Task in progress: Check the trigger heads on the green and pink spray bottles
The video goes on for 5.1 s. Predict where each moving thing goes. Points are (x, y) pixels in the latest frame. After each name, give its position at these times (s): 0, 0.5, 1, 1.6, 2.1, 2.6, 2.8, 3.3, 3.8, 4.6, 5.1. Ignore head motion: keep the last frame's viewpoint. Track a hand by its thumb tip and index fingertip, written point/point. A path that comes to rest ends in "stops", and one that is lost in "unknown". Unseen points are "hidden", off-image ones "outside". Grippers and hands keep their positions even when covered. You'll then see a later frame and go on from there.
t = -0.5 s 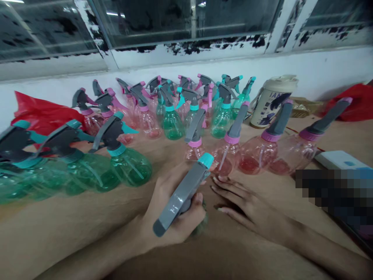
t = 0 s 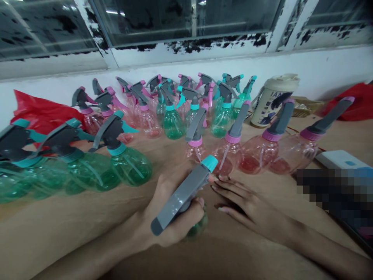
green spray bottle with grey trigger head: (191, 204) (191, 204) (191, 204) (191, 205) (191, 206) (192, 208) (193, 207) (196, 208) (177, 205) (154, 201) (158, 173)
left hand: (198, 200)/(205, 195) (199, 194)/(197, 199) (202, 193)/(200, 198) (204, 194)/(204, 199) (202, 194)/(201, 199) (204, 198)/(210, 196) (207, 197)/(203, 204) (217, 209)/(216, 180) unknown
right hand: (224, 211)/(212, 188) (223, 210)/(213, 188) (224, 210)/(213, 188) (224, 210)/(213, 188) (224, 210)/(212, 188) (224, 210)/(212, 188) (224, 210)/(213, 188) (224, 210)/(213, 189) (224, 214)/(214, 193) (213, 223)/(208, 205) (211, 193)/(211, 186)

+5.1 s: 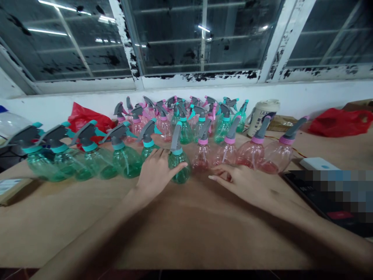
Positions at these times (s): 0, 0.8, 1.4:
green spray bottle with grey trigger head: (178, 159) (177, 151) (176, 151)
pink spray bottle with grey trigger head: (202, 148) (203, 148) (204, 157)
left hand: (185, 164)/(172, 154) (185, 157)/(170, 148) (181, 186)/(180, 180)
right hand: (214, 176)/(213, 174) (199, 152)/(207, 141) (198, 163)/(210, 155)

